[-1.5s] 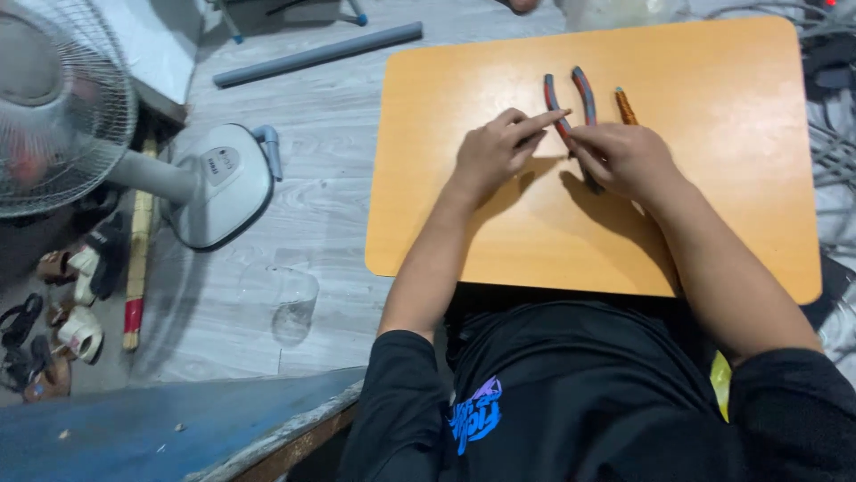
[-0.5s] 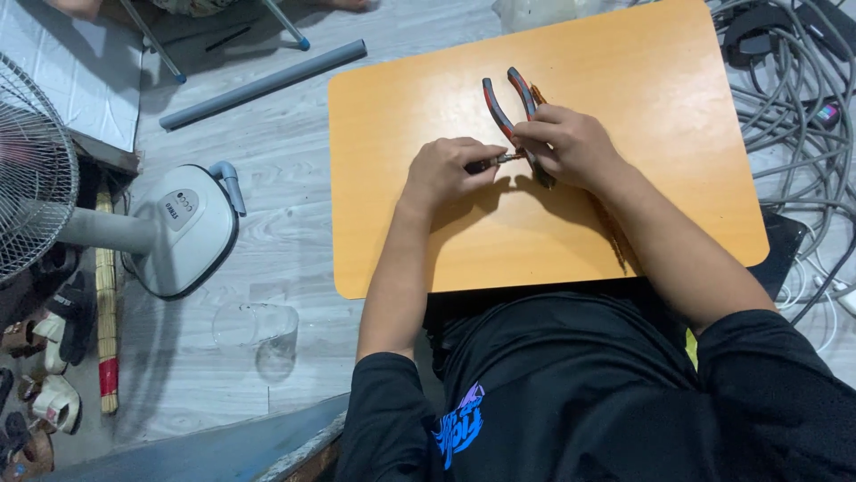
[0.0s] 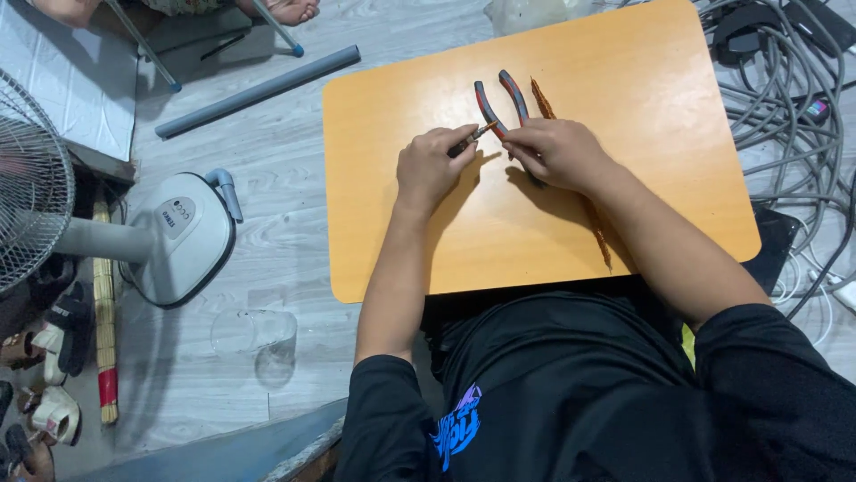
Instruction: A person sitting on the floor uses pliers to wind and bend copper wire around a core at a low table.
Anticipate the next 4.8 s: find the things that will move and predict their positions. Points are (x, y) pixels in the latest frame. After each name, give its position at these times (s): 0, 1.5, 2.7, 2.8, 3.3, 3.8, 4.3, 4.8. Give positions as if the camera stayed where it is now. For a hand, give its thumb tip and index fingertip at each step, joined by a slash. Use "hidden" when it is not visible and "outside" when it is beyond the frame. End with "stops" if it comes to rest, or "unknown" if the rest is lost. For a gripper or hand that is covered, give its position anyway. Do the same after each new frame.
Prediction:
small dark-handled tool with copper coil on its shaft: (471, 138) (492, 159) (505, 164) (498, 156) (473, 133) (488, 160) (483, 167) (469, 144)
long rod wrapped in copper wire: (580, 194) (597, 194) (593, 185) (597, 185) (579, 158) (581, 153) (574, 147) (589, 142)
left hand: (475, 147)/(478, 130) (493, 168)/(501, 151) (501, 168)/(521, 152) (500, 159)/(518, 139) (476, 142)/(491, 115) (494, 164)/(511, 142) (487, 174)/(493, 157) (473, 149)/(473, 132)
right hand: (510, 146)/(505, 146) (520, 139)/(512, 135) (534, 135)/(528, 126) (534, 133)/(528, 124) (522, 152)/(512, 143) (522, 134)/(510, 130) (516, 146)/(505, 139) (508, 161)/(497, 154)

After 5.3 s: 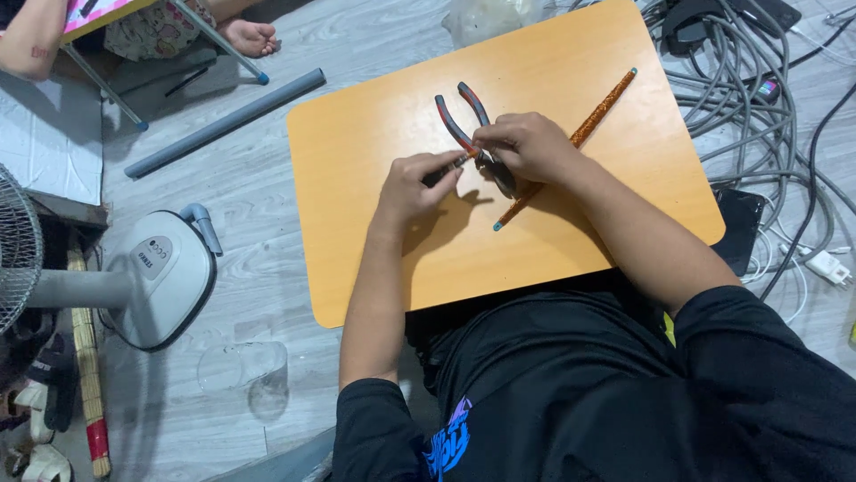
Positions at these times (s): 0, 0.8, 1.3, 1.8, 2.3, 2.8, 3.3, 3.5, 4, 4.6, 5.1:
small dark-handled tool with copper coil on its shaft: (449, 166) (452, 166) (458, 172) (446, 149) (454, 168) (460, 173) (448, 147) (455, 149) (469, 177) (440, 140) (451, 161)
long rod wrapped in copper wire: (572, 143) (581, 141) (591, 149) (597, 151) (599, 153) (594, 150) (589, 137) (584, 136) (556, 113) (554, 104) (551, 106)
left hand: (459, 175)/(463, 153) (464, 174)/(472, 152) (461, 177)/(475, 160) (456, 156)/(459, 130) (461, 174)/(468, 154) (468, 177)/(477, 163) (458, 155)/(458, 131) (458, 154)/(463, 136) (474, 186)/(476, 171) (449, 144)/(450, 123) (462, 163)/(465, 149)
right hand: (484, 147)/(472, 142) (488, 150)/(480, 151) (489, 144)/(477, 147) (479, 156)/(469, 155) (486, 150)/(472, 146) (484, 152)/(482, 151) (475, 163)/(468, 163) (479, 161)/(474, 161) (479, 151)/(474, 149) (471, 156)/(464, 153) (473, 157)/(467, 151)

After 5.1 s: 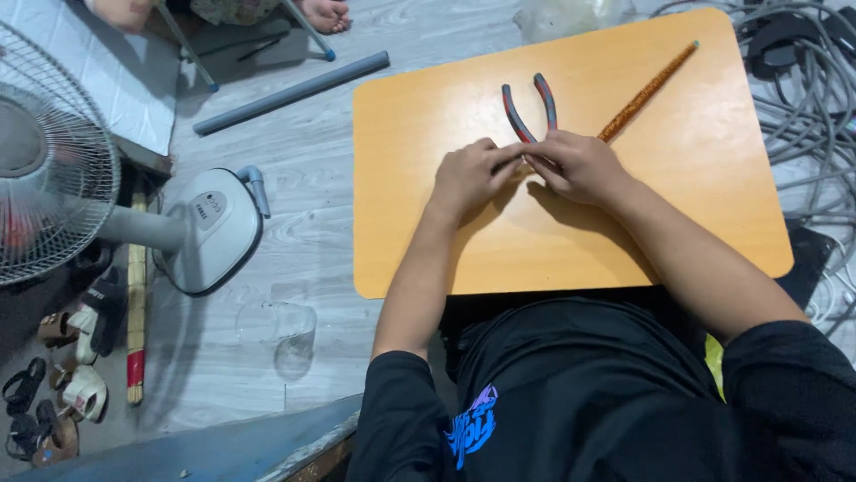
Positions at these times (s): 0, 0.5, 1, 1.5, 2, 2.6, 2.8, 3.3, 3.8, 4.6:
small dark-handled tool with copper coil on its shaft: (508, 161) (524, 174) (511, 146) (528, 180) (504, 138) (523, 175) (522, 173) (502, 142) (510, 151) (513, 144)
long rod wrapped in copper wire: (623, 118) (628, 114) (626, 112) (644, 144) (645, 146) (631, 141) (632, 141) (630, 143) (621, 138) (615, 141)
left hand: (519, 164)/(525, 151) (528, 181)/(533, 166) (515, 149)/(522, 133) (532, 190)/(540, 175) (513, 142)/(520, 120) (528, 183)/(538, 169) (527, 184)/(533, 168) (510, 145)/(516, 128) (514, 158)/(518, 143) (518, 146)/(531, 125)

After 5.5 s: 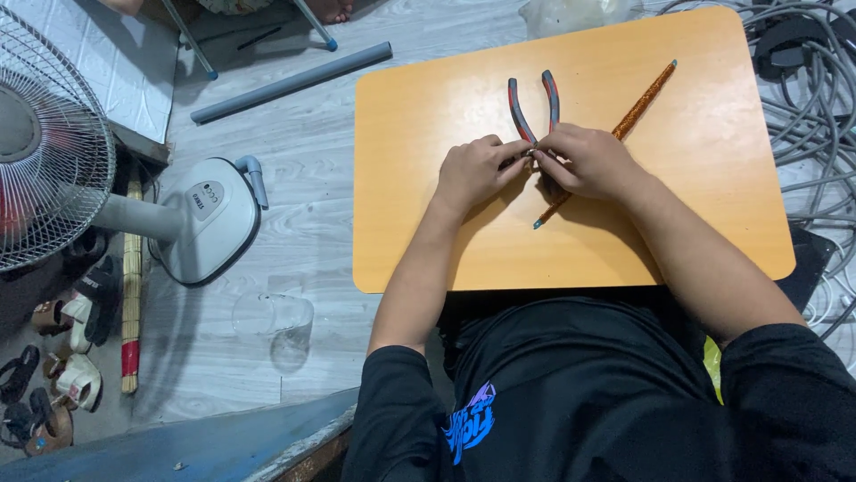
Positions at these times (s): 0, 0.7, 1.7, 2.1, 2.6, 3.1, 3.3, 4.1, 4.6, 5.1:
small dark-handled tool with copper coil on its shaft: (519, 158) (526, 163) (530, 169) (521, 141) (516, 146) (518, 150) (518, 144) (520, 136) (523, 142) (526, 144)
long rod wrapped in copper wire: (615, 135) (623, 137) (602, 179) (594, 190) stops
left hand: (524, 161)/(528, 147) (534, 171)/(535, 157) (534, 176)/(533, 164) (526, 145)/(531, 128) (523, 150)/(527, 136) (523, 156)/(525, 143) (521, 147)/(528, 132) (525, 140)/(532, 121) (529, 141)/(537, 123) (530, 146)/(540, 128)
right hand: (542, 158)/(540, 154) (542, 148)/(540, 148) (546, 139)/(539, 141) (544, 154)/(535, 147) (544, 144)/(536, 141) (544, 143)/(539, 140) (544, 143)/(539, 138) (545, 149)/(541, 146) (547, 144)/(544, 148) (565, 133)/(541, 121)

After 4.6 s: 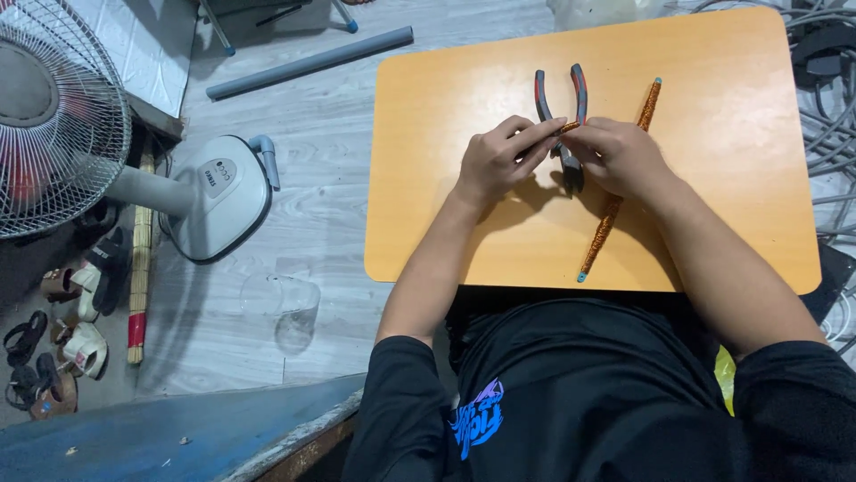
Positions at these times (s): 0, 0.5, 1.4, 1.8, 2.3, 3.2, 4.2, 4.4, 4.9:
small dark-handled tool with copper coil on its shaft: (547, 138) (550, 140) (554, 142) (551, 142) (533, 126) (536, 129) (540, 136) (547, 157) (535, 121)
long rod wrapped in copper wire: (615, 195) (615, 195) (615, 195) (615, 195) (610, 200) (612, 204) (643, 213) stops
left hand: (553, 138)/(563, 119) (554, 142)/(567, 124) (558, 147)/(573, 126) (556, 145)/(573, 121) (539, 131)/(547, 110) (537, 132)/(549, 112) (542, 136)/(552, 119) (549, 158)/(561, 146) (538, 134)/(547, 110)
right hand: (571, 142)/(567, 146) (590, 131)/(566, 118) (602, 113)/(573, 112) (599, 120)/(572, 113) (577, 136)/(569, 131) (564, 149)/(558, 146) (567, 149)/(561, 147) (575, 139)/(568, 136) (562, 147)/(551, 142)

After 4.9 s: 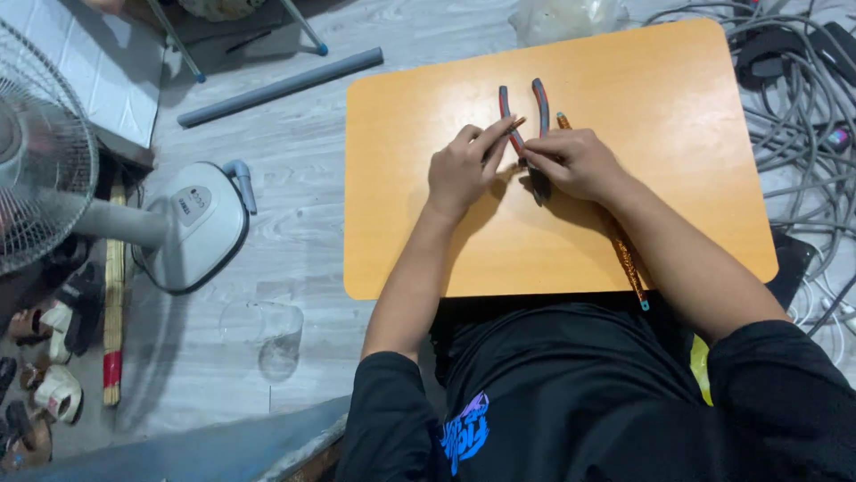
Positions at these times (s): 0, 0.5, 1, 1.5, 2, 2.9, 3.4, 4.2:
small dark-handled tool with copper coil on its shaft: (503, 138) (517, 179) (506, 150) (501, 140) (508, 168) (519, 170) (523, 171) (529, 174)
left hand: (507, 150)/(514, 127) (521, 178)/(530, 165) (504, 161)/(517, 144) (504, 150)/(507, 138) (507, 172)/(521, 155) (520, 173)/(528, 159) (528, 171)/(535, 160) (528, 178)/(529, 165)
right hand: (530, 161)/(520, 157) (540, 150)/(528, 145) (536, 155)/(521, 146) (537, 150)/(523, 144) (537, 150)/(523, 149) (545, 158)/(535, 156) stops

